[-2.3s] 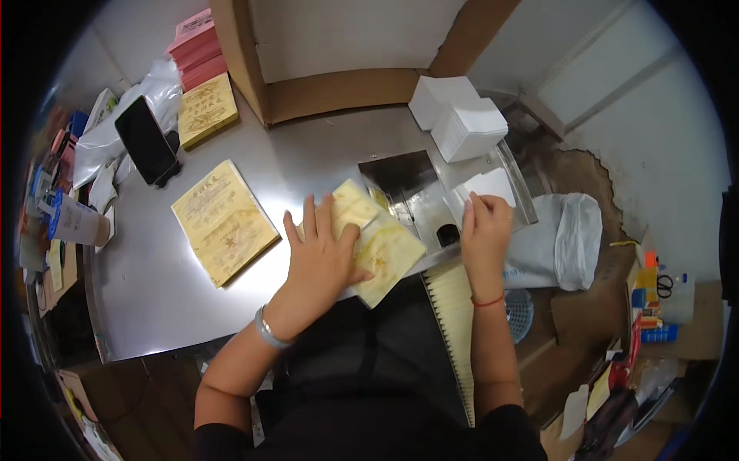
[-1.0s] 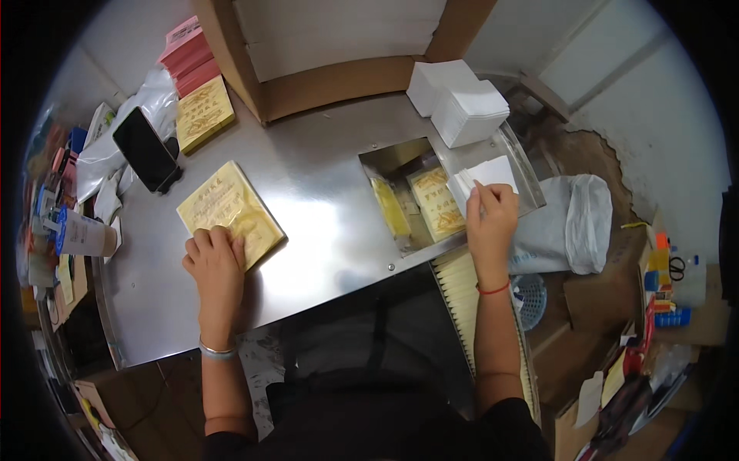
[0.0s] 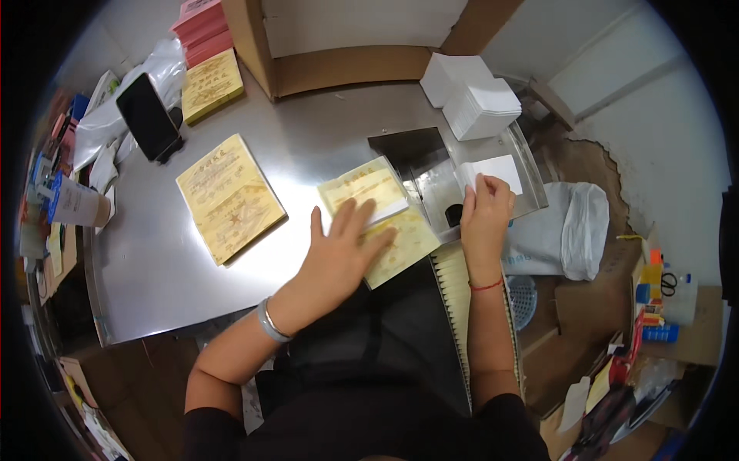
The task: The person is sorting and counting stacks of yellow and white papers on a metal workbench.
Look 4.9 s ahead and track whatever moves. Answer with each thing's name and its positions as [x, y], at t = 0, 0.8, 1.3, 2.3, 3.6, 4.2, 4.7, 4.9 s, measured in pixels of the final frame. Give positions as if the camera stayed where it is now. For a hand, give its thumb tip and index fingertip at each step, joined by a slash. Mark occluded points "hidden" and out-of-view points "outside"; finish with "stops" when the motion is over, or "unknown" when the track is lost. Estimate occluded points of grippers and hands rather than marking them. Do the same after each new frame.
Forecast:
yellow printed sleeve: [376, 221] [394, 184] [443, 191] hidden hidden hidden hidden hidden
yellow printed sleeve: [230, 198] [230, 198] [279, 193] [383, 227] [443, 198] hidden hidden hidden
yellow printed sleeve: hidden hidden [206, 184] [206, 184] [374, 225] [370, 206] [396, 221] [398, 187]
left hand: [371, 254]/[376, 225] [396, 265]/[431, 218] [287, 222]/[273, 210] [391, 236]/[371, 204] [367, 249]/[364, 223] [389, 223]/[376, 193] [348, 239]/[370, 203] [398, 260]/[430, 221]
right hand: [475, 192]/[479, 174] [393, 205]/[391, 202] [474, 191]/[479, 178] [480, 200]/[483, 182] [474, 211]/[469, 188] [473, 197]/[478, 185] [393, 256]/[382, 237] [396, 213]/[396, 205]

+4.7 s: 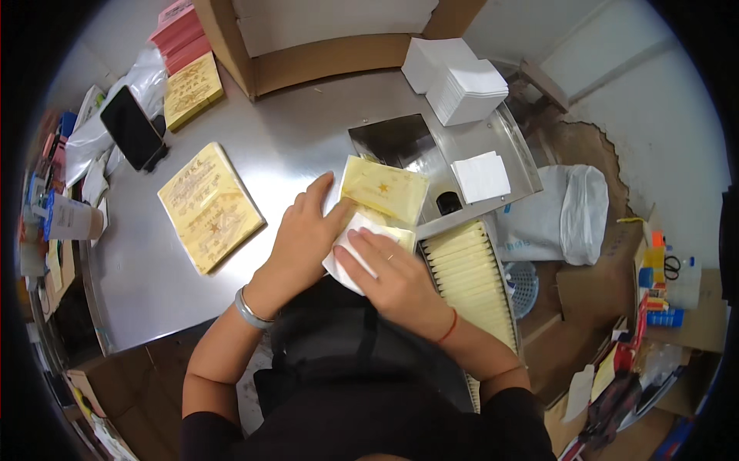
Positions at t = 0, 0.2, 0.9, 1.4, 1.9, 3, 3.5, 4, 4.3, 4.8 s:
yellow printed sleeve: [379, 213] [383, 177] [431, 183] hidden hidden hidden hidden hidden hidden hidden
yellow printed sleeve: [211, 207] [211, 207] [351, 216] [359, 220] [359, 224] [351, 213] [339, 218] [362, 219] [373, 224] [386, 179]
stack of white folded papers: [468, 92] [468, 92] [468, 92] [468, 92] [468, 92] [468, 92] [468, 92] [469, 126] [479, 165] [479, 165]
white folded paper: hidden hidden [470, 184] [480, 175] [487, 186] [343, 252] hidden hidden hidden hidden
left hand: [333, 234]/[351, 196] [384, 253]/[414, 211] [360, 239]/[343, 227] [363, 243]/[346, 227] [364, 248]/[348, 233] [334, 252]/[329, 225] [336, 262]/[335, 239] [353, 244]/[342, 218] [345, 252]/[353, 216] [333, 256]/[328, 222]
right hand: [378, 250]/[365, 230] [381, 204]/[381, 196] [471, 191]/[476, 176] [474, 188]/[480, 179] [492, 200]/[495, 181] [359, 243]/[350, 234] [452, 137]/[440, 125] [471, 112]/[474, 113] [428, 199]/[413, 172] [402, 183]/[410, 182]

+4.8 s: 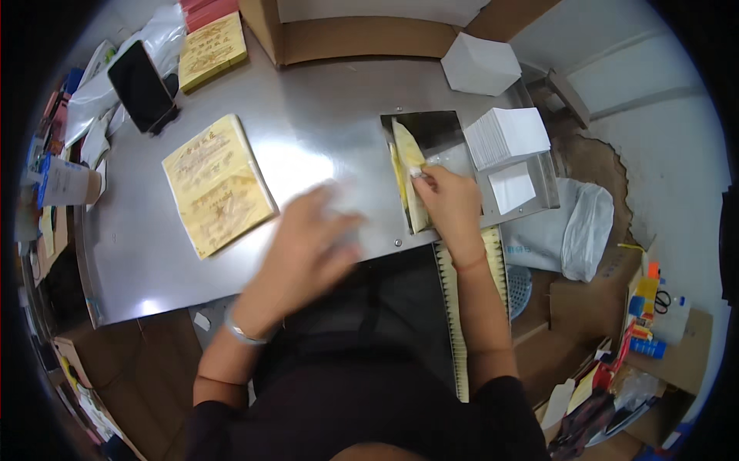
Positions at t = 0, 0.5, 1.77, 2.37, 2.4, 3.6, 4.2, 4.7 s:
yellow printed sleeve: [410, 171] [451, 176] hidden hidden hidden hidden hidden hidden
yellow printed sleeve: [218, 184] [222, 179] [378, 201] [368, 196] [368, 196] [443, 184] hidden hidden
yellow printed sleeve: hidden hidden [224, 186] [224, 186] [224, 186] [258, 179] [374, 196] [378, 190]
white folded paper: hidden hidden hidden hidden hidden [496, 162] [350, 203] hidden
left hand: [349, 246]/[349, 211] [279, 213]/[265, 185] [355, 249]/[359, 212] [377, 235]/[376, 203] [389, 227]/[387, 193] [268, 200]/[253, 190] [349, 236]/[351, 218] [388, 226]/[372, 188]
right hand: [426, 177]/[433, 177] [551, 196]/[555, 184] [431, 230]/[416, 211] [505, 177]/[509, 164] [506, 177]/[510, 164] [500, 174]/[504, 162] [373, 211]/[357, 195] [503, 180]/[508, 162]

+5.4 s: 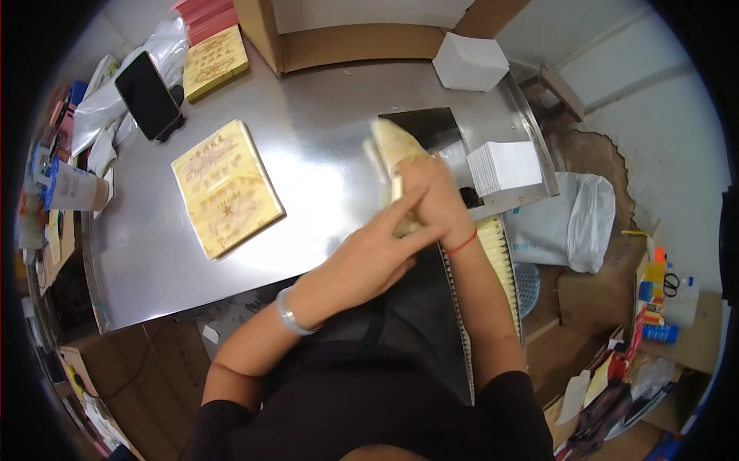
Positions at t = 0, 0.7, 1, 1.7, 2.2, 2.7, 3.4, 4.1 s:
yellow printed sleeve: [400, 156] [454, 181] [454, 181] hidden hidden hidden hidden hidden
yellow printed sleeve: [227, 188] [234, 179] [337, 184] [379, 203] [393, 208] [411, 164] [455, 197] hidden
yellow printed sleeve: hidden hidden [228, 182] [228, 182] [228, 182] [228, 182] [383, 200] [392, 195]
white folded paper: hidden [492, 167] [500, 165] [384, 195] hidden hidden hidden hidden
left hand: [398, 249]/[433, 212] [229, 202]/[214, 190] [340, 217]/[323, 197] [368, 240]/[386, 209] [383, 252]/[382, 213] [343, 223]/[320, 188] [344, 236]/[354, 197] [391, 236]/[374, 193]
right hand: [396, 181]/[398, 181] [496, 169]/[502, 157] [505, 169]/[508, 155] [501, 178]/[507, 162] [492, 192]/[492, 164] [424, 167]/[425, 161] [386, 262]/[361, 245] [494, 183]/[497, 167]

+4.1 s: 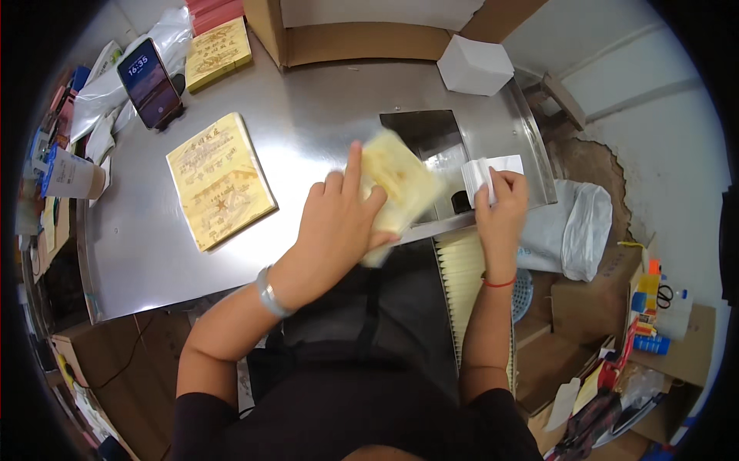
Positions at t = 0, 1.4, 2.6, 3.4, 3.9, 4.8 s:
yellow printed sleeve: [387, 196] [451, 202] hidden hidden hidden hidden
yellow printed sleeve: [221, 181] [378, 200] [396, 156] [451, 195] hidden hidden
yellow printed sleeve: hidden [219, 184] [219, 184] [384, 215] [390, 217] [370, 196]
white folded paper: hidden hidden hidden [478, 186] [493, 184] hidden
left hand: [385, 237]/[368, 193] [348, 240]/[345, 202] [412, 249]/[440, 216] [372, 241]/[369, 218] [361, 241]/[364, 208] [382, 221]/[376, 182]
right hand: [489, 187]/[493, 170] [367, 269]/[352, 248] [403, 176]/[402, 171] [484, 183]/[488, 172] [490, 196]/[495, 177] [478, 182]/[481, 173]

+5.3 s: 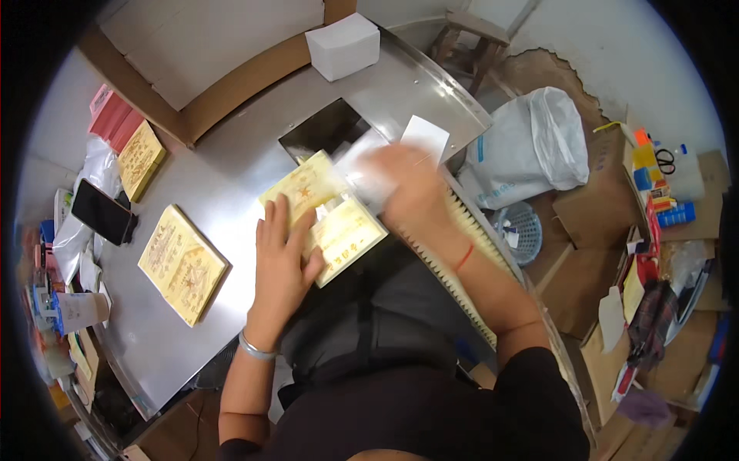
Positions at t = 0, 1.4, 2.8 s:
yellow printed sleeve: [322, 217] [386, 166] hidden
yellow printed sleeve: [184, 264] [185, 257] [308, 215]
stack of white folded papers: [343, 47] [363, 38] [409, 106]
left hand: [314, 251]/[307, 218] [246, 261]/[225, 243] [316, 251]/[314, 222]
right hand: [384, 183]/[365, 162] [369, 12]/[386, 10] [365, 156]/[350, 142]

